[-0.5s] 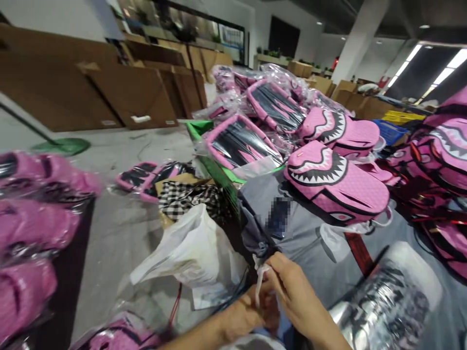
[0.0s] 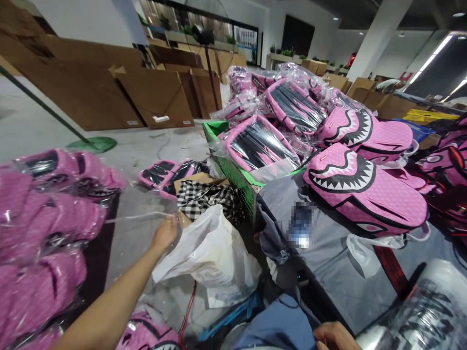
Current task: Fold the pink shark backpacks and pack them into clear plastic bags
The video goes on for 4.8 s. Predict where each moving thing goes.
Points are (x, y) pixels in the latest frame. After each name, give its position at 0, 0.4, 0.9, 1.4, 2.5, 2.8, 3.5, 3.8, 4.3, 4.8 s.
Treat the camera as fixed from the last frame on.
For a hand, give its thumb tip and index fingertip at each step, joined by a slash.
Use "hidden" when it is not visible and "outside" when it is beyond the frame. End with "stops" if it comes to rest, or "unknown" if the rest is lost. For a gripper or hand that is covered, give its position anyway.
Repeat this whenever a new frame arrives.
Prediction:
bundle of clear printed plastic bags: (431, 313) (418, 331) outside (416, 331) (403, 348) outside outside outside outside outside

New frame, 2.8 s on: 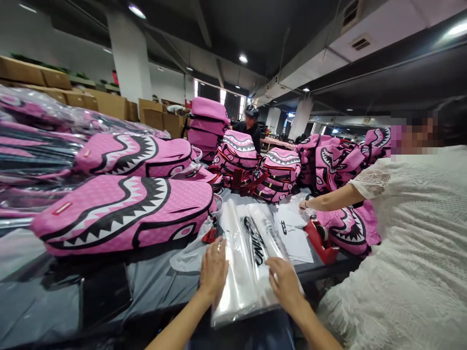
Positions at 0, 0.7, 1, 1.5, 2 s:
left hand: (227, 259)/(230, 246) (244, 270)/(257, 253) (241, 266)/(251, 257) (233, 264)/(237, 254) (222, 267)/(222, 272)
right hand: (277, 271)/(266, 258) (265, 258)/(261, 247) (266, 252)/(262, 246) (273, 244)/(268, 240) (290, 244)/(283, 236)

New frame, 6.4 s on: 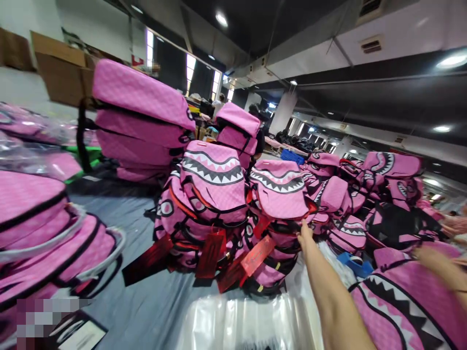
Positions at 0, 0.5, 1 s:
bundle of clear printed plastic bags: (252, 326) outside outside
right hand: (304, 209)/(303, 212) (281, 287)/(282, 286) outside

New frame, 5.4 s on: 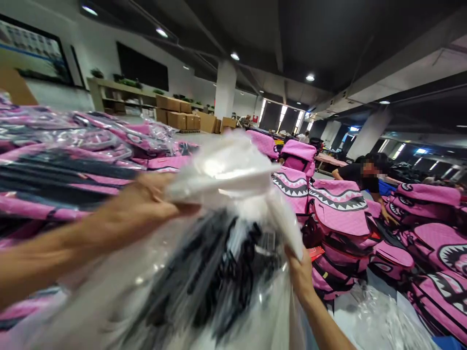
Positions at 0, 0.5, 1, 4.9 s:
bundle of clear printed plastic bags: (215, 248) (244, 229) (234, 276) (222, 295)
pink shark backpack: hidden (185, 178) (185, 178) outside
left hand: (198, 206)/(198, 209) (261, 276)/(268, 275) outside/(264, 348) outside/(203, 335)

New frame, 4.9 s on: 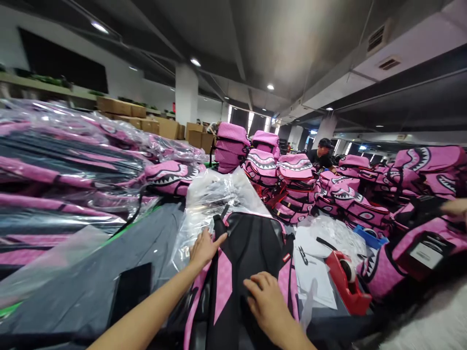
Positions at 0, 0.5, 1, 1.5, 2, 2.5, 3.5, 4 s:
pink shark backpack: (244, 282) (240, 259) (241, 257) (243, 254) (251, 254) (246, 248) (242, 264) (245, 254)
left hand: (223, 235)/(211, 232) (218, 208)/(216, 214) (202, 221)/(201, 230) (221, 198)/(220, 199) (247, 221)/(245, 215) (281, 241)/(285, 245) unknown
right hand: (247, 306)/(238, 289) (235, 251)/(228, 244) (208, 249)/(213, 251) (223, 223)/(223, 222) (290, 232)/(290, 238) (275, 238)/(275, 237) (261, 226)/(267, 221) (258, 233)/(262, 220)

